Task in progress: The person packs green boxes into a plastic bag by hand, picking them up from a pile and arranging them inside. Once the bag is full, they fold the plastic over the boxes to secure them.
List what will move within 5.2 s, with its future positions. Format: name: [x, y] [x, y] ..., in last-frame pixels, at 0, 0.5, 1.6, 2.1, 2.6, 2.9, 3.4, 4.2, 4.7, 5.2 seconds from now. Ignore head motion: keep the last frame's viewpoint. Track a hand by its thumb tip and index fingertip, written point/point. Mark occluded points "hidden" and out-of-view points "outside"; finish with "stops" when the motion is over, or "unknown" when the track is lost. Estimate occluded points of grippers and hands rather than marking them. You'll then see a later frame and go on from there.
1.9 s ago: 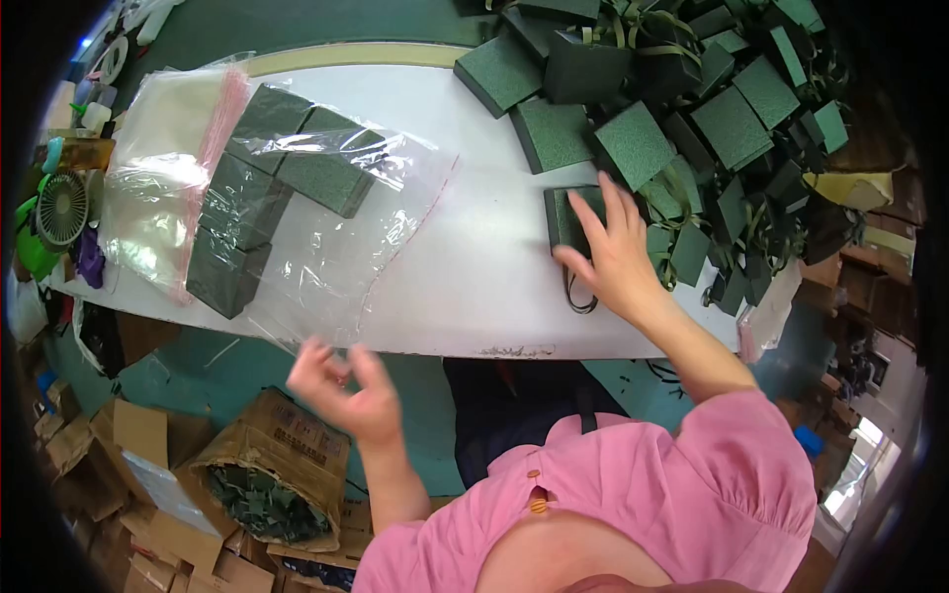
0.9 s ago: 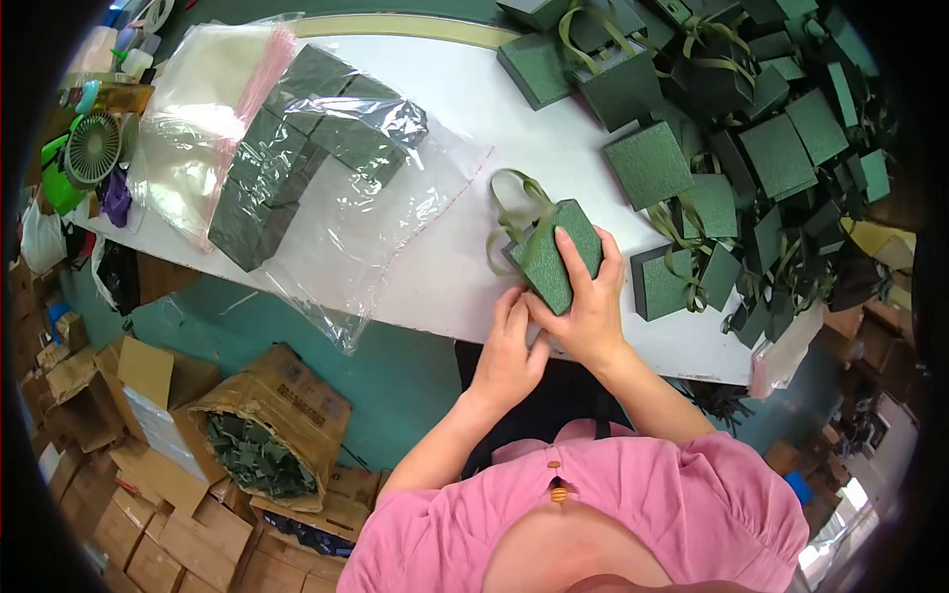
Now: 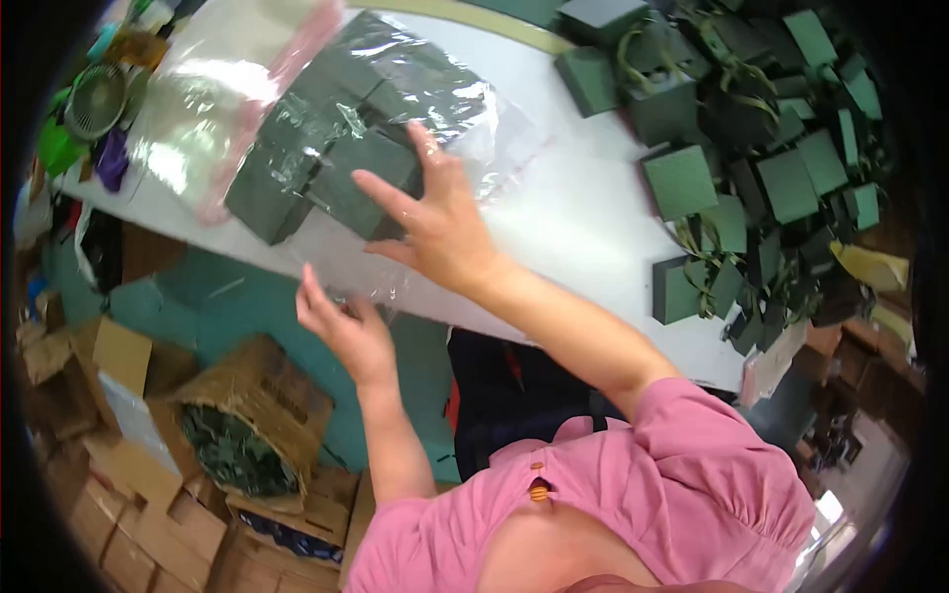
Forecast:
clear plastic bag of green boxes: [371, 156] [395, 149] [395, 149] [364, 168] [339, 171] [345, 160] [354, 153] [360, 177] [356, 169] [357, 169]
green box with ribbon handles: [368, 181] [367, 164] [367, 164] [367, 164] [367, 164] [367, 164] [367, 164] [367, 164] [367, 164] [357, 162]
green box with ribbon handles: [679, 181] [672, 168] [602, 256] [583, 249] [380, 266] [379, 268] [360, 243] [302, 240] stops
green box with ribbon handles: [589, 79] [589, 79] [528, 257] hidden hidden hidden hidden hidden hidden hidden
left hand: [352, 289]/[302, 264] [508, 256]/[504, 211] [557, 333]/[538, 302] [361, 290]/[346, 281] [363, 301]/[350, 301] [361, 295]/[345, 286] [414, 309]/[410, 311] [453, 321]/[451, 301] [448, 215]/[444, 177] [454, 180]/[452, 141]
right hand: [378, 246]/[358, 175] [648, 183]/[684, 145] [574, 307]/[625, 235] [616, 302]/[576, 247] [415, 304]/[367, 267] [413, 300]/[368, 258] [379, 280]/[362, 230] [470, 171]/[455, 147] [517, 257]/[499, 250] [492, 200]/[491, 190]

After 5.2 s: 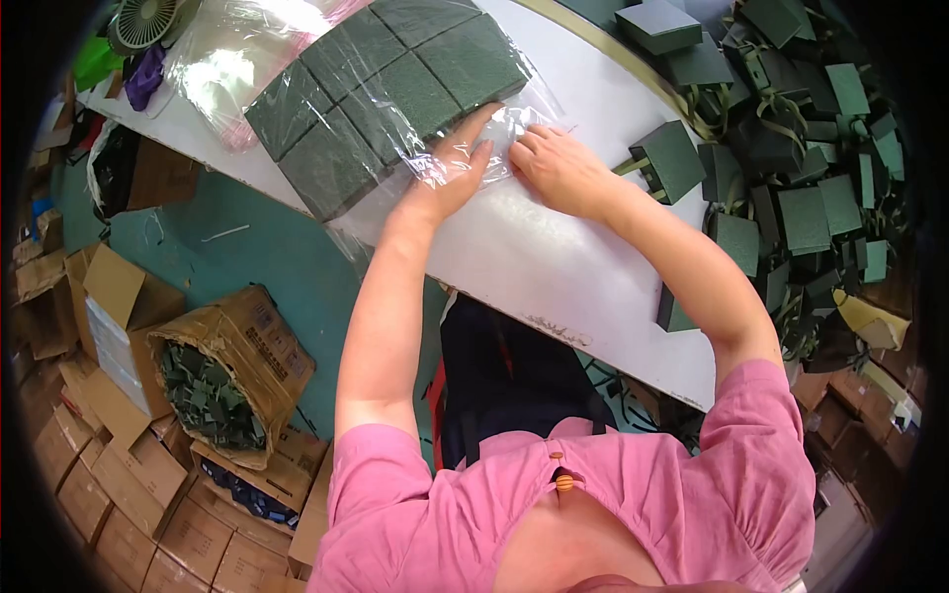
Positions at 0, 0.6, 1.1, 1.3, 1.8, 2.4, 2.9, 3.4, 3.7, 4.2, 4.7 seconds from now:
clear plastic bag of green boxes: [397, 116] [393, 109] [393, 114] [389, 110] [381, 106] [387, 90] [361, 82] outside outside outside outside
clear plastic bag: hidden hidden hidden hidden hidden hidden hidden hidden [297, 42] [389, 117] [438, 113]
green box with ribbon handles: [658, 25] [658, 25] [658, 25] [658, 25] [658, 25] [658, 25] [658, 25] [658, 25] [658, 25] [658, 25] [689, 137]
left hand: [491, 145]/[496, 109] [396, 290]/[394, 257] [353, 247]/[362, 231] [356, 240]/[356, 242] [326, 217]/[322, 224] [306, 210]/[319, 201] [317, 203]/[319, 199] [247, 48]/[252, 30] [240, 67]/[237, 60] [322, 137]/[318, 136] [629, 215]/[632, 166]
right hand: [523, 173]/[524, 164] [610, 201]/[603, 189] [549, 112]/[552, 108] [544, 101]/[556, 93] [533, 43]/[540, 46] [515, 38]/[522, 59] [428, 47]/outside outside outside [606, 29]/outside [672, 181]/[681, 109]

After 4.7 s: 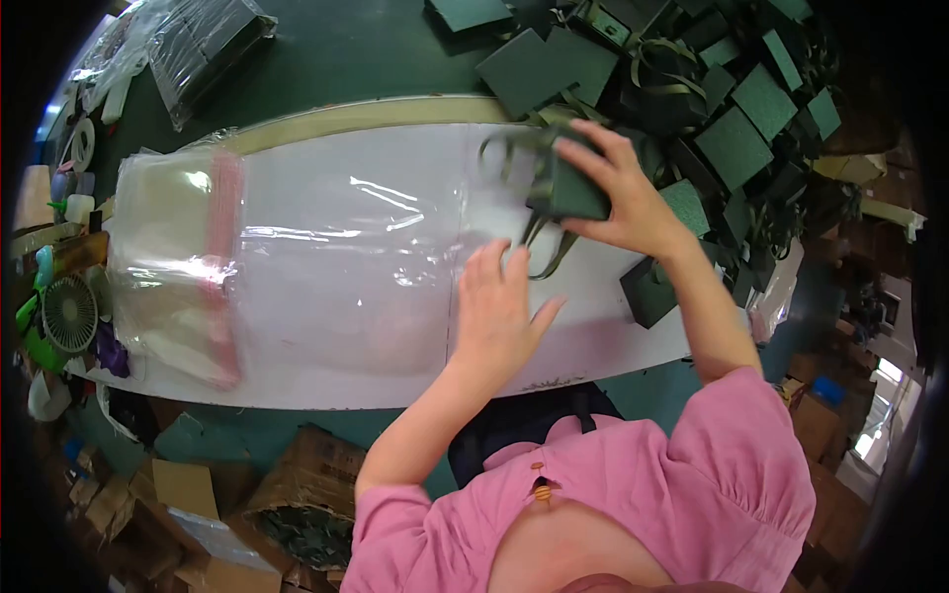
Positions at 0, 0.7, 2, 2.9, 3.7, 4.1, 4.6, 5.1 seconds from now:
clear plastic bag: [348, 274] [348, 274] [358, 274] [370, 304] [341, 276] [347, 314] [358, 293] [375, 291]
green box with ribbon handles: [575, 205] [575, 205] [520, 183] hidden hidden hidden hidden hidden
green box with ribbon handles: [571, 175] [550, 160] [564, 150] [482, 320] [341, 261] [313, 223] [316, 191] [322, 188]
left hand: [549, 295]/[528, 254] [569, 278]/[554, 267] [445, 283]/[417, 253] [396, 323]/[393, 322] [376, 371]/[355, 347] [339, 431]/[323, 412] [352, 412]/[341, 390] [636, 358]/[641, 326]
right hand: [577, 221]/[547, 157] [561, 208]/[537, 139] [563, 211]/[522, 161] [547, 346]/[461, 319] [368, 306]/[332, 261] [347, 264]/[307, 237] [324, 253]/[315, 188] [677, 293]/[698, 254]

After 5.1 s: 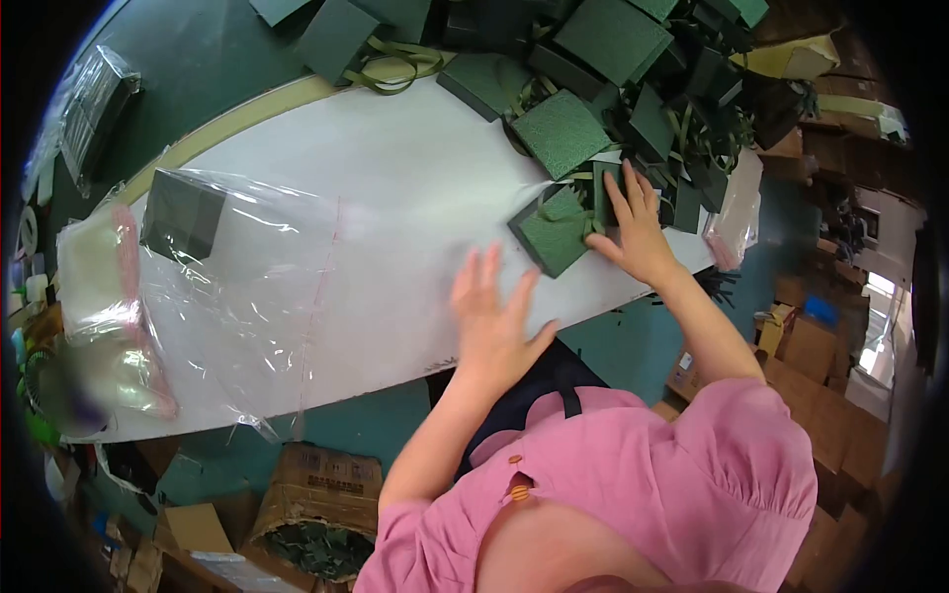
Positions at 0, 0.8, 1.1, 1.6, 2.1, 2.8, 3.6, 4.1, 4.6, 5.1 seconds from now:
clear plastic bag: [240, 296] [240, 296] [240, 296] [215, 312] [239, 283] [215, 299] [215, 299] [200, 343] [224, 296] [235, 270]
green box with ribbon handles: [609, 194] [425, 280] [424, 276] [204, 325] [163, 301] stops
green box with ribbon handles: [553, 230] [401, 307] hidden hidden hidden hidden hidden hidden hidden hidden
green box with ribbon handles: [560, 133] [560, 133] [560, 133] [560, 133] [560, 133] [515, 221] [449, 278] [266, 359] [208, 363] [218, 323]
green box with ribbon handles: [335, 39] [335, 39] [335, 39] [335, 39] [335, 39] [343, 28] [405, 258] hidden hidden hidden
left hand: [541, 314]/[532, 275] [446, 354]/[422, 331] [264, 388]/[214, 386] [233, 403]/[207, 397] [281, 410]/[275, 413] [371, 67]/[321, 17] [299, 380]/[272, 364] [257, 406]/[233, 397] [278, 402]/[273, 408] [296, 385]/[285, 394]
right hand: [593, 228]/[609, 175] [438, 326]/[409, 285] [481, 305]/[413, 268] [261, 349]/[203, 318] [210, 332]/[162, 298] [529, 260]/[507, 209] [500, 267]/[443, 292] [330, 356]/[258, 358] [257, 370]/[200, 366] [285, 340]/[262, 329]

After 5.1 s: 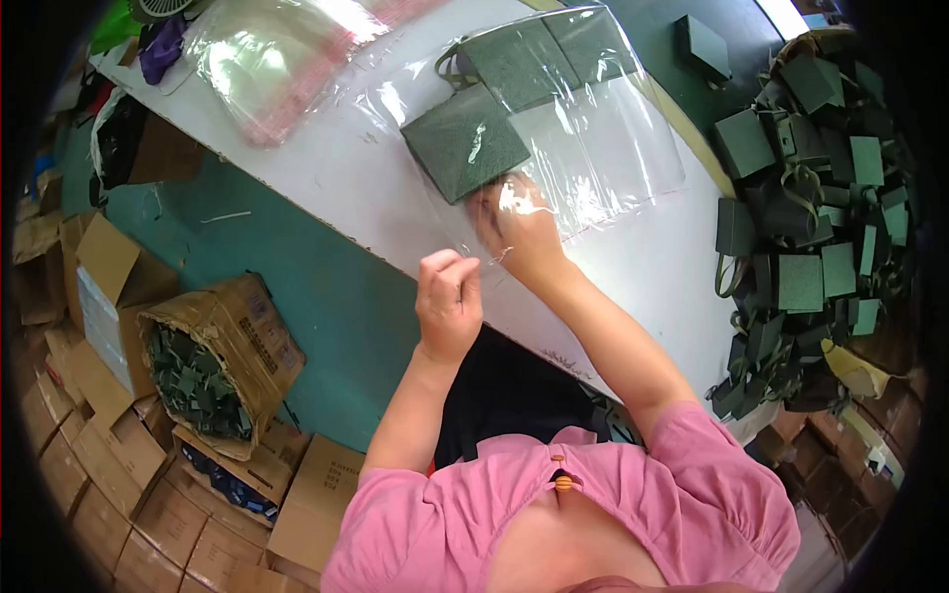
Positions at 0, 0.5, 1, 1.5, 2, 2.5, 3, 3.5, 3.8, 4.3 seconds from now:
clear plastic bag: [526, 133] [511, 153] [507, 156] [490, 154] [490, 154] [490, 154] [490, 154] [476, 144] [487, 132] [500, 149]
green box with ribbon handles: [516, 64] [506, 76] [470, 80] stops
green box with ribbon handles: [466, 142] [405, 129] stops
green box with ribbon handles: [735, 227] [735, 227] [735, 227] [695, 241] [614, 317] [596, 321] hidden hidden hidden hidden
green box with ribbon handles: hidden hidden hidden [751, 274] [698, 322] [622, 326] [683, 321] [575, 137] [575, 122] [581, 121]
green box with ribbon handles: hidden hidden hidden [728, 245] [728, 245] [728, 245] [728, 245] [728, 245] [728, 245] [691, 290]
left hand: [472, 263]/[471, 261] [450, 284]/[446, 284] [433, 301]/[433, 300] [694, 274]/[723, 251] [578, 341]/[611, 339] [549, 350]/[569, 324] [490, 249]/[527, 219] [419, 278]/[415, 222] [435, 267]/[438, 213] [664, 224]/[695, 184]
right hand: [481, 219]/[483, 191] [528, 139]/[531, 120] [701, 249]/[716, 231] [753, 289]/[784, 270] [672, 359]/[693, 325] [596, 357]/[641, 313] [692, 364]/[693, 307] [546, 180]/[604, 128] [551, 193]/[609, 141] [671, 319]/[709, 285]

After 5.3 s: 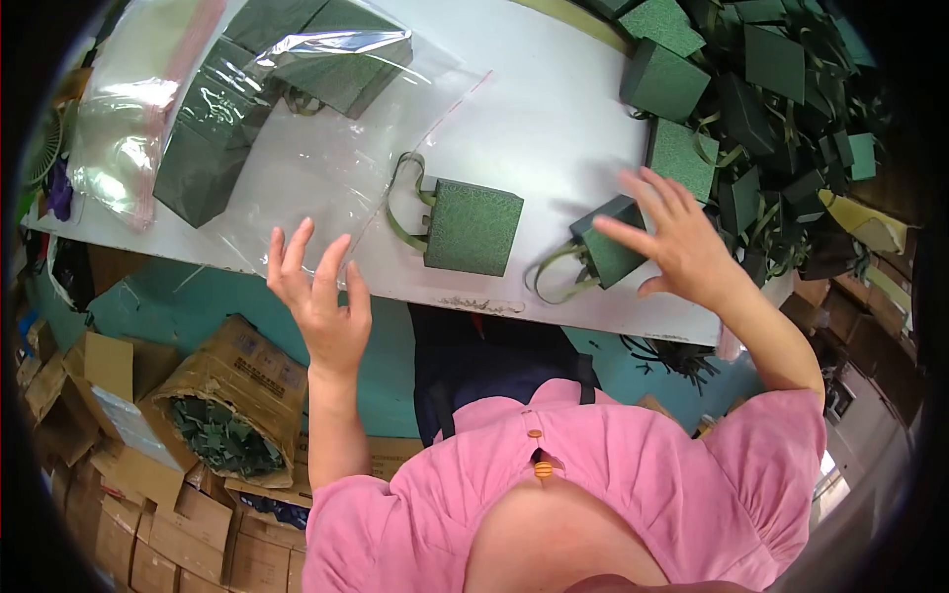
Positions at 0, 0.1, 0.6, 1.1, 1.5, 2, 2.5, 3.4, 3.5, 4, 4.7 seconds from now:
clear plastic bag: [304, 126] [304, 126] [304, 126] [285, 129] [302, 121] [303, 114] [303, 114] [303, 114] [294, 107] [273, 122] [281, 108]
green box with ribbon handles: [473, 227] [473, 227] [438, 234] hidden hidden hidden hidden hidden hidden hidden hidden
green box with ribbon handles: [612, 240] [610, 246] [472, 232] [466, 191] [274, 143] [278, 134] stops
green box with ribbon handles: [682, 159] [682, 159] [682, 159] [682, 159] [682, 159] [679, 149] [640, 216] [529, 193] [532, 192] [313, 257] [303, 218]
green box with ribbon handles: [664, 80] [664, 80] [664, 80] [664, 80] [664, 80] [664, 80] [672, 85] [495, 183] [495, 191] hidden hidden
left hand: [346, 268]/[345, 236] [333, 261]/[332, 222] [312, 251]/[298, 208] [280, 269]/[255, 258] [291, 275]/[263, 249] [371, 253]/[347, 212] [667, 123]/[680, 67] [330, 238]/[306, 202] [305, 241]/[277, 207] [277, 264]/[262, 266] [289, 254]/[287, 260]
right hand: [651, 289]/[599, 214] [636, 279]/[581, 241] [487, 278]/[460, 224] [527, 250]/[451, 179] [300, 199]/[267, 135] [649, 155]/[684, 124] [621, 254]/[640, 210] [538, 244]/[520, 191] [549, 243]/[526, 186] [381, 269]/[292, 261] [337, 259]/[287, 215]

